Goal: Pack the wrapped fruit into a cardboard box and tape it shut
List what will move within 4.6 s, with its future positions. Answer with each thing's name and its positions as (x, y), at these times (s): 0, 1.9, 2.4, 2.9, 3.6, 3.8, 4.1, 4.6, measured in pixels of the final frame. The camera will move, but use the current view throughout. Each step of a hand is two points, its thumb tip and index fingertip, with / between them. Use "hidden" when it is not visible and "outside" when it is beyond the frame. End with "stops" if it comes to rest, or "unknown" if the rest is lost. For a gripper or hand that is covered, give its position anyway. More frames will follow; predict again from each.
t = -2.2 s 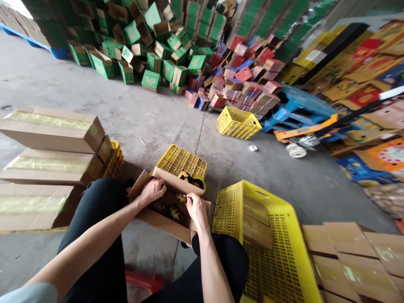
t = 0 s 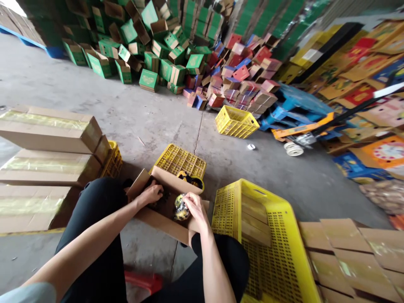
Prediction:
yellow spotted fruit in clear wrap: (177, 213) (177, 213) (177, 213) (179, 213) (175, 202) (178, 198) (176, 196) (175, 190)
green spotted fruit in clear wrap: (182, 207) (174, 196) (184, 200) (169, 205) stops
left hand: (159, 194)/(162, 192) (164, 193)/(165, 195) (162, 186)/(161, 189) (155, 194)/(159, 190) (168, 195)/(174, 190) (175, 194)/(177, 193) (175, 185)/(173, 189) (173, 181)/(170, 188)
right hand: (183, 196)/(186, 203) (175, 190)/(173, 193) (188, 191)/(185, 195) (183, 208)/(178, 203) (183, 201)/(180, 200) (182, 197)/(181, 196) (184, 193)/(184, 194) (185, 190)/(186, 188)

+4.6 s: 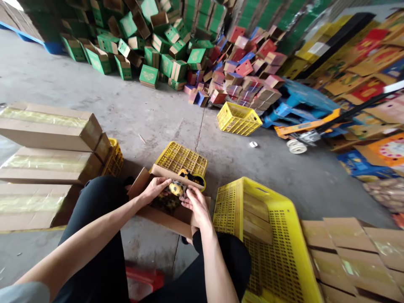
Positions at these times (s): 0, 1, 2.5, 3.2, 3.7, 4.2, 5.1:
yellow spotted fruit in clear wrap: (177, 189) (179, 187) (179, 191) (178, 191) (175, 197) (178, 193) (180, 191)
left hand: (174, 179)/(171, 186) (175, 181)/(176, 184) (175, 192)/(177, 184) (176, 192)/(176, 185) (176, 185)/(173, 187) (177, 186)/(179, 185) (177, 197)/(181, 191)
right hand: (186, 188)/(187, 186) (187, 190)/(187, 188) (187, 188)/(185, 185) (184, 190)/(183, 186) (174, 196)/(174, 189) (178, 194)/(178, 188) (191, 186)/(189, 187)

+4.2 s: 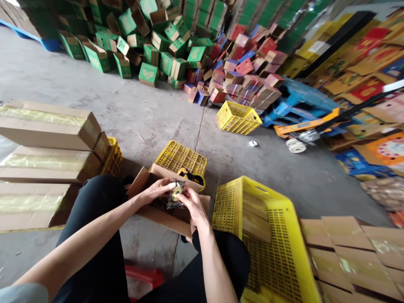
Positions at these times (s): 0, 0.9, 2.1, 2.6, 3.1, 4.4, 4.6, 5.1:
left hand: (177, 185)/(179, 184) (177, 196)/(181, 191) (176, 192)/(179, 183) (174, 179)/(178, 186) (173, 178)/(177, 181) (174, 185)/(175, 180) (175, 188)/(176, 177) (174, 197)/(179, 182)
right hand: (178, 193)/(178, 187) (191, 185)/(189, 186) (189, 187)/(188, 183) (191, 185)/(190, 185) (189, 187)/(187, 187) unknown

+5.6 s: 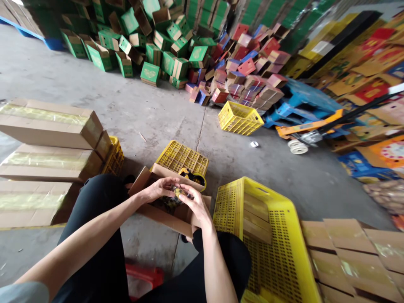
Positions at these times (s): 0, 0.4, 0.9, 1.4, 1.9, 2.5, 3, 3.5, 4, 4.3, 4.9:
yellow spotted fruit in clear wrap: (179, 193) (182, 204) (181, 210) stops
green spotted fruit in clear wrap: hidden (170, 202) (174, 201) (173, 202) (179, 189) (182, 188) (183, 186) (183, 186) (183, 185) (182, 187) (180, 189)
left hand: (176, 196)/(180, 182) (173, 183)/(173, 180) (168, 204)/(173, 201) (168, 200)/(173, 196) (173, 196)/(177, 183) (176, 192)/(179, 183) (175, 187)/(178, 181) (175, 186)/(173, 181) (174, 181)/(170, 183) (174, 178)/(173, 180) (175, 180)/(177, 180)
right hand: (179, 195)/(179, 185) (182, 199)/(184, 185) (187, 204)/(183, 203) (176, 198)/(172, 196) (190, 187)/(185, 185) (196, 186)/(193, 184) (194, 185)/(193, 183) (195, 186)/(197, 187) (194, 185)/(195, 187) (194, 186)/(192, 185) (193, 185)/(190, 185)

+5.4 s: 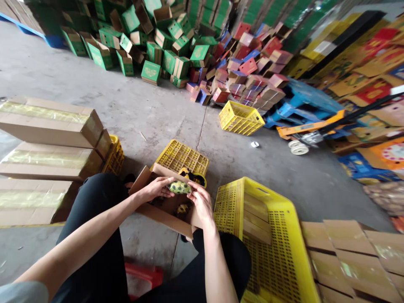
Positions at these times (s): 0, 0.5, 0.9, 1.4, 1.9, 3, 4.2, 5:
left hand: (175, 178)/(176, 182) (176, 183)/(179, 185) (176, 190)/(178, 185) (176, 188)/(176, 183) (176, 194)/(179, 181) (176, 184)/(179, 183) (175, 179)/(178, 181) (173, 175)/(174, 182)
right hand: (192, 189)/(189, 183) (190, 185)/(188, 181) (190, 185)/(186, 184) (189, 185)/(184, 189) (187, 189)/(185, 186) (190, 187)/(187, 187) (189, 187)/(187, 186) (184, 191)/(182, 183)

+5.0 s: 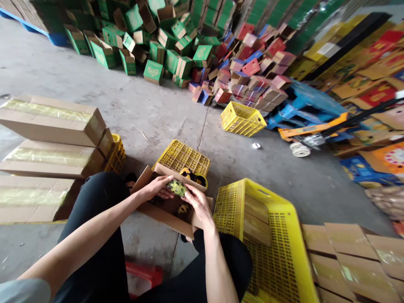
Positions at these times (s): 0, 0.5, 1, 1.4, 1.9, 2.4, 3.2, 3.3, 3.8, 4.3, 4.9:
left hand: (174, 176)/(175, 182) (176, 178)/(181, 177) (177, 186)/(179, 179) (176, 179)/(177, 180) (177, 181)/(180, 181) (177, 183)/(181, 179) (177, 180)/(180, 183) (177, 180)/(179, 184) (174, 173)/(177, 180) (177, 180)/(179, 181) (176, 178)/(179, 182)
right hand: (185, 192)/(183, 184) (191, 186)/(186, 184) (194, 185)/(187, 183) (187, 189)/(184, 185) (189, 187)/(186, 193) (194, 185)/(189, 190) (191, 187)/(187, 190) (191, 186)/(188, 190) (193, 186)/(190, 185) (193, 185)/(190, 182) (185, 192)/(183, 184)

